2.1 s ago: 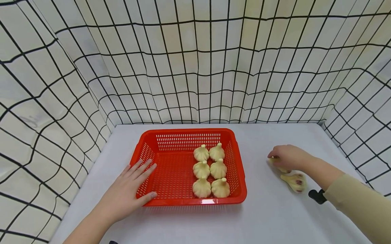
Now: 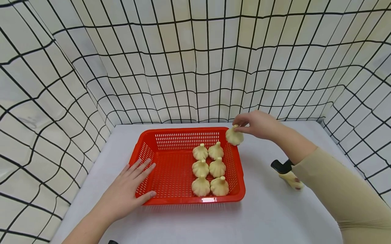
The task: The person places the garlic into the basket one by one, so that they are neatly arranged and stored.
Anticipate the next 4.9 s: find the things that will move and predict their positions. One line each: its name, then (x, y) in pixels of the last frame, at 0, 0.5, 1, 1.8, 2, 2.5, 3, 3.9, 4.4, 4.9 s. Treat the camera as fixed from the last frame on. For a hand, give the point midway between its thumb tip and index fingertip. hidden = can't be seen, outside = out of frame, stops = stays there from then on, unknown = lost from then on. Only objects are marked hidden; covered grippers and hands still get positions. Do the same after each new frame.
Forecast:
white garlic bulb: (235, 136) (215, 135) (193, 141) (183, 150) (183, 152) stops
right hand: (227, 129) (205, 129) (183, 134) (174, 144) (175, 145) (177, 147) (175, 146) (181, 138) (197, 131) (225, 140)

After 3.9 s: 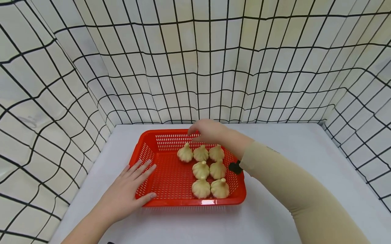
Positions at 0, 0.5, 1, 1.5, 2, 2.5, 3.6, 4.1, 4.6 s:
white garlic bulb: (296, 184) (296, 184) (296, 184) (296, 184) (296, 184) (295, 184) (292, 177) (280, 163) (264, 148)
right hand: (182, 139) (198, 133) (226, 141) (255, 160) (270, 171) (272, 178) (271, 168) (263, 155) (252, 138)

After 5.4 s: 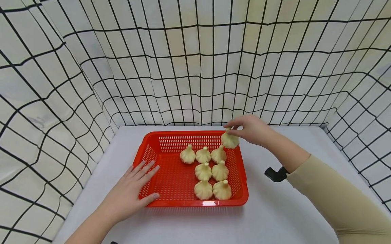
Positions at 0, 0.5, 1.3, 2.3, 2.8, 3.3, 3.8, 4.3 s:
white garlic bulb: (230, 140) (205, 142) (186, 161) (187, 172) stops
right hand: (219, 131) (194, 134) (176, 155) (179, 165) (177, 163) (181, 150) (199, 141) (226, 142)

